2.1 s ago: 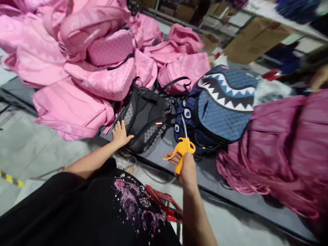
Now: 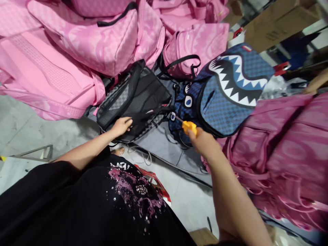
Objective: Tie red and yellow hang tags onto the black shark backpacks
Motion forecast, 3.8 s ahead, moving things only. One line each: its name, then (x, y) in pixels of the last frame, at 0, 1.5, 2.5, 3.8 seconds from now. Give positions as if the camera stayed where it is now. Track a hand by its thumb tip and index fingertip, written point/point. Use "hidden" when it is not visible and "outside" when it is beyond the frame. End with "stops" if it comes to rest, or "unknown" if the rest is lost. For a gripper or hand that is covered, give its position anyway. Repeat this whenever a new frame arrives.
yellow air blow gun: (189, 128) (141, 141) (144, 147) (128, 160)
black checkered shark backpack: (134, 104) (144, 100) (146, 99) (155, 98)
left hand: (132, 120)/(134, 120) (115, 101)/(117, 109) (115, 99)/(127, 107) (138, 119)/(145, 99)
right hand: (180, 134)/(181, 138) (137, 145)/(144, 141) (141, 155)/(143, 154) (122, 162)/(130, 156)

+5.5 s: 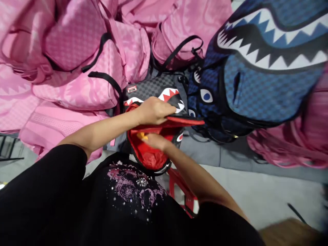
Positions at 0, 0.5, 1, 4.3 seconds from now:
yellow air blow gun: (142, 137) (181, 128) (161, 144) hidden
black checkered shark backpack: (154, 120) (150, 114) (152, 116) hidden
left hand: (166, 117)/(168, 119) (173, 105)/(165, 107) (179, 104)/(168, 108) unknown
right hand: (148, 146)/(149, 151) (180, 133)/(184, 134) (164, 139)/(156, 145) unknown

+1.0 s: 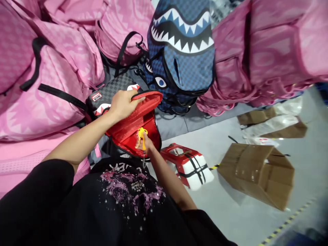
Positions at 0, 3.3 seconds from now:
yellow air blow gun: (142, 135) outside
right hand: (142, 130)/(138, 138) outside

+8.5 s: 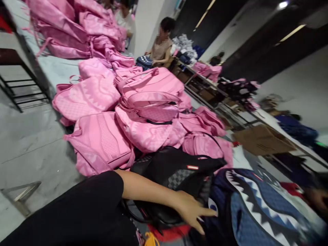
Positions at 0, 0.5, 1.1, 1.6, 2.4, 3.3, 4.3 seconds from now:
yellow air blow gun: hidden hidden (197, 204) (190, 199) outside outside (145, 245)
black checkered shark backpack: (172, 186) (167, 200) (164, 195) (163, 191) (165, 194) (175, 201) (174, 193)
left hand: (203, 240)/(212, 218) (168, 235)/(166, 214) (146, 187)/(148, 174) (143, 173)/(143, 184) (153, 228)/(158, 211) (146, 183)/(145, 178) (144, 169)/(149, 183)

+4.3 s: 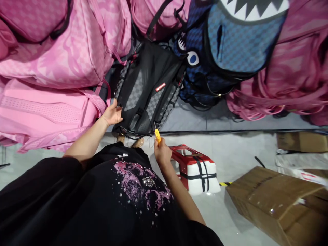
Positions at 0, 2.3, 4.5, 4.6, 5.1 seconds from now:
yellow air blow gun: (158, 135) (150, 149) (168, 137) (165, 126) (151, 123)
black checkered shark backpack: (148, 89) (143, 89) (140, 93) (142, 90) (147, 85)
left hand: (115, 100)/(127, 105) (147, 149)/(150, 143) (144, 67)/(138, 77) (151, 72)/(144, 81) (154, 72)/(145, 77)
right hand: (155, 140)/(159, 141) (148, 154)/(149, 149) (167, 132)/(167, 139) (166, 123)/(161, 131) (156, 117)/(147, 127)

